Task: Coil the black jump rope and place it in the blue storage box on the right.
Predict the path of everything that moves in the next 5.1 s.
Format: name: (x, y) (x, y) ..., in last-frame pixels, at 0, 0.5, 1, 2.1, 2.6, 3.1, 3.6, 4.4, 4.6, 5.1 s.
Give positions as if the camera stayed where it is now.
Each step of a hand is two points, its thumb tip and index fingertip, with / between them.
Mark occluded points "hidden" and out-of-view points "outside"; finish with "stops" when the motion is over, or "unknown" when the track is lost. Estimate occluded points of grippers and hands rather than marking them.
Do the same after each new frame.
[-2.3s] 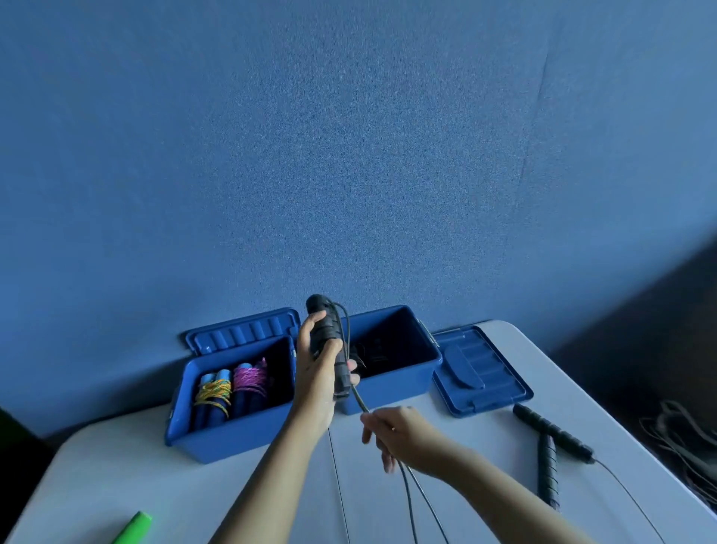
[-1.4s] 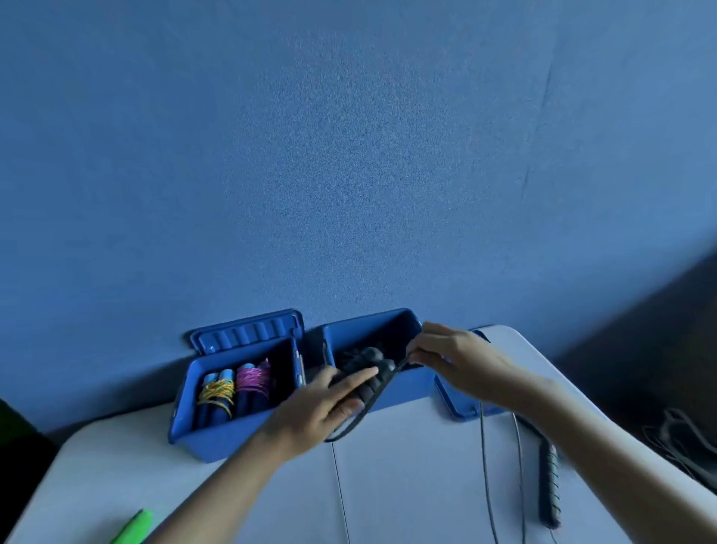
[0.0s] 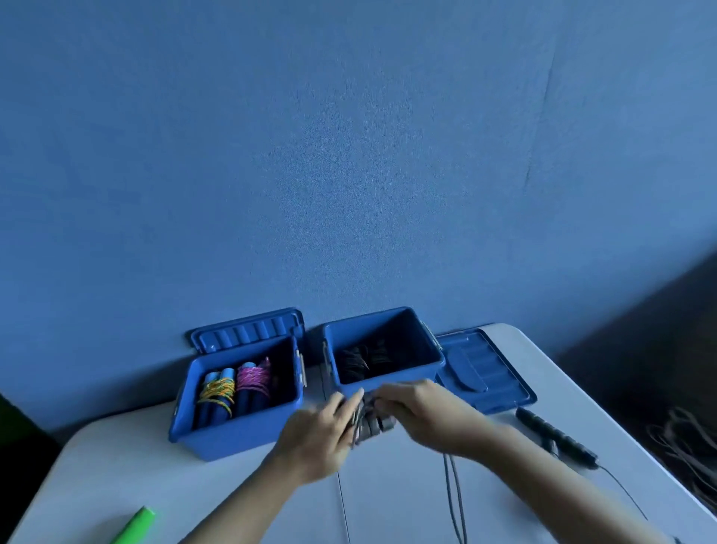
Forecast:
black jump rope: (367, 419) (390, 416) (343, 395) (330, 357) (380, 439) (324, 399) (339, 389) (326, 364) (340, 375) (348, 376)
left hand: (350, 431)/(357, 396) (391, 419)/(389, 374) (348, 398)/(345, 372) (344, 358)/(316, 337) (383, 455)/(385, 407) (333, 407)/(321, 375) (348, 397)/(341, 360) (323, 354)/(320, 336) (343, 369)/(347, 350) (348, 369)/(353, 348)
right hand: (378, 401)/(378, 410) (403, 410)/(406, 428) (384, 420)/(378, 429) (384, 446)/(388, 456) (405, 399)/(407, 411) (430, 434)/(431, 454) (393, 424)/(396, 426) (344, 429)/(346, 434) (351, 409)/(395, 360) (362, 404)/(358, 397)

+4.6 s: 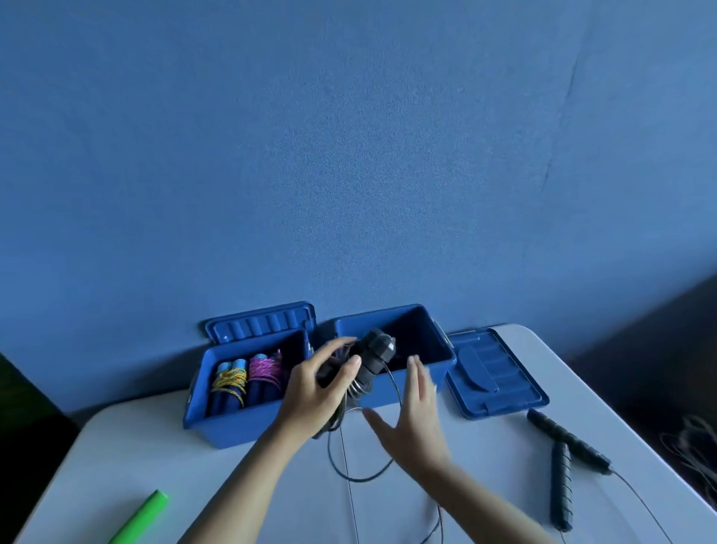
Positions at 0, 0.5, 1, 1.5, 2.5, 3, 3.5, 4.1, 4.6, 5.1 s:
black jump rope: (355, 368) (361, 369) (356, 370) (329, 363) (361, 395) (348, 378) (322, 361) (322, 378) (358, 384) (354, 383)
left hand: (358, 362)/(362, 343) (363, 362)/(368, 342) (357, 367)/(358, 344) (337, 370)/(324, 346) (363, 401)/(363, 371) (347, 379)/(343, 356) (322, 356)/(310, 342) (326, 374)/(313, 359) (356, 380)/(357, 368) (351, 375)/(352, 366)
right hand: (363, 403)/(408, 356) (374, 398)/(371, 391) (381, 381)/(378, 378) (369, 439)/(373, 446) (408, 396)/(398, 410) (392, 398)/(390, 409) (392, 418)/(399, 437) (436, 436)/(432, 445) (414, 415)/(403, 404) (400, 407)/(379, 389)

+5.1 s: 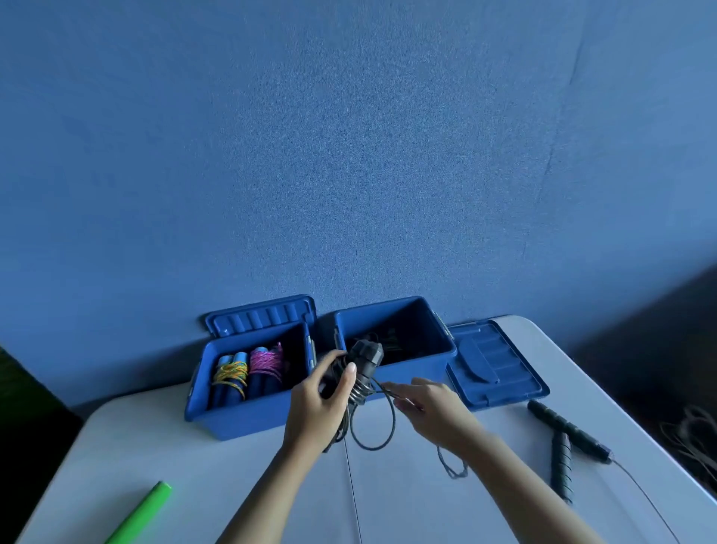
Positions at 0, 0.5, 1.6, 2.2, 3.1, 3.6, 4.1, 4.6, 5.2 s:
black jump rope: (354, 375) (330, 367) (298, 367) (277, 376) (286, 386) (272, 386) (280, 374) (329, 375) (354, 375)
left hand: (351, 367)/(351, 358) (325, 359)/(315, 352) (299, 365)/(287, 355) (277, 367)/(263, 363) (287, 377)/(274, 380) (272, 382)/(255, 371) (282, 370)/(269, 363) (331, 369)/(327, 360) (351, 363)/(352, 355)
right hand: (400, 398)/(379, 381) (403, 414)/(404, 423) (500, 400)/(486, 427) (509, 466)/(506, 461) (497, 414)/(483, 405) (543, 458)/(537, 454) (486, 497)/(481, 507) (467, 485)/outside (374, 392)/(355, 381)

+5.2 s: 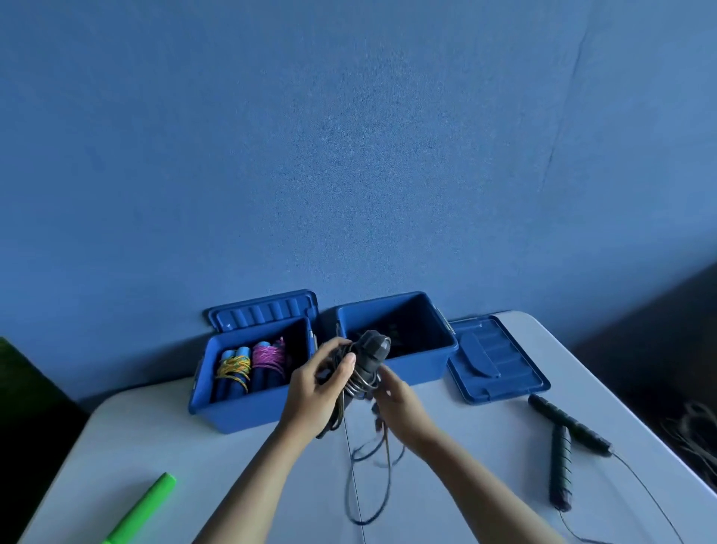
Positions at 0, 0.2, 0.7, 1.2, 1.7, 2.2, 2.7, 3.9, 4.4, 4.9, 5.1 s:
black jump rope: (356, 368) (352, 362) (332, 350) (366, 407) (408, 457) (358, 398) (347, 389) (375, 448) (394, 493) (390, 465) (371, 419)
left hand: (354, 356)/(355, 348) (343, 348)/(345, 343) (332, 342)/(315, 334) (370, 412)/(362, 392) (419, 479)/(404, 407) (359, 397)/(349, 375) (343, 378)/(332, 371) (382, 442)/(371, 418) unknown
right hand: (376, 385)/(357, 374) (364, 399)/(352, 408) (358, 436)/(348, 453) (387, 422)/(385, 438) (398, 428)/(409, 425) (392, 407)/(394, 441) (400, 441)/(399, 437) (392, 396)/(410, 417) (419, 404)/(403, 377) (411, 432)/(398, 432) (393, 444)/(392, 448)

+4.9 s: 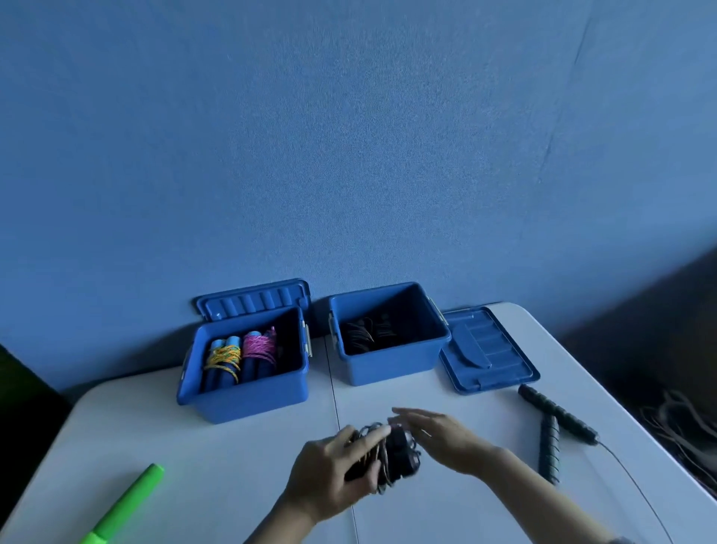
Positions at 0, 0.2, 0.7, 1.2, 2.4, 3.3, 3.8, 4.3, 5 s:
black jump rope: (383, 455) (365, 410) (368, 410) (393, 424) (406, 431) (407, 418) (418, 389) (421, 307) (402, 315)
left hand: (376, 462)/(387, 421) (356, 414)/(355, 379) (364, 414)/(362, 387) (392, 436)/(383, 390) (410, 421)/(408, 386) (390, 400)/(386, 402) (410, 387)/(406, 385) (394, 328)/(391, 317) (393, 343)/(380, 313)
right hand: (404, 423)/(391, 423) (386, 435)/(385, 439) (408, 419)/(394, 411) (422, 422)/(405, 396) (411, 437)/(401, 402) (419, 401)/(419, 374) (417, 380)/(423, 357) (417, 299)/(423, 282) (401, 314)/(407, 297)

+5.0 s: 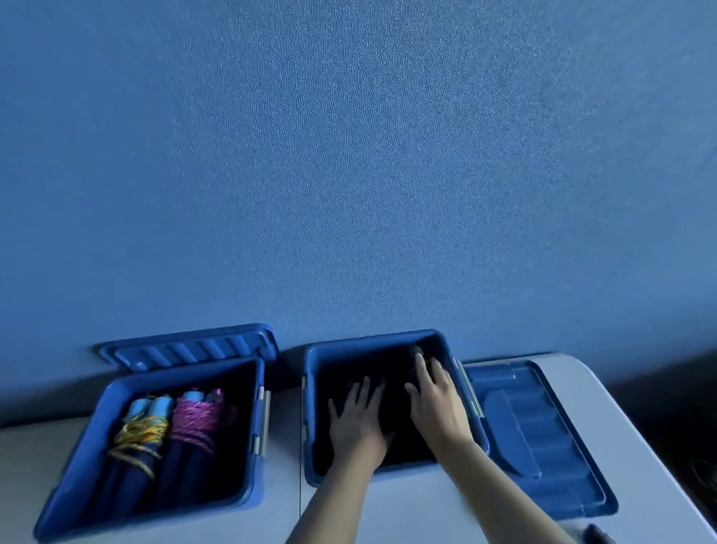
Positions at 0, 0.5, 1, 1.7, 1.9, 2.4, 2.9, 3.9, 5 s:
black jump rope: (412, 387) (415, 395) (413, 404) stops
black jump rope with green-ringed handles: (598, 535) (598, 535) (598, 535) outside outside outside outside outside (282, 433)
left hand: (395, 426)/(380, 374) (391, 421)/(371, 372) (447, 447)/(438, 415) outside outside outside outside outside outside
right hand: (411, 385)/(423, 355) (412, 397)/(412, 363) (510, 482)/(495, 439) outside outside outside outside outside outside

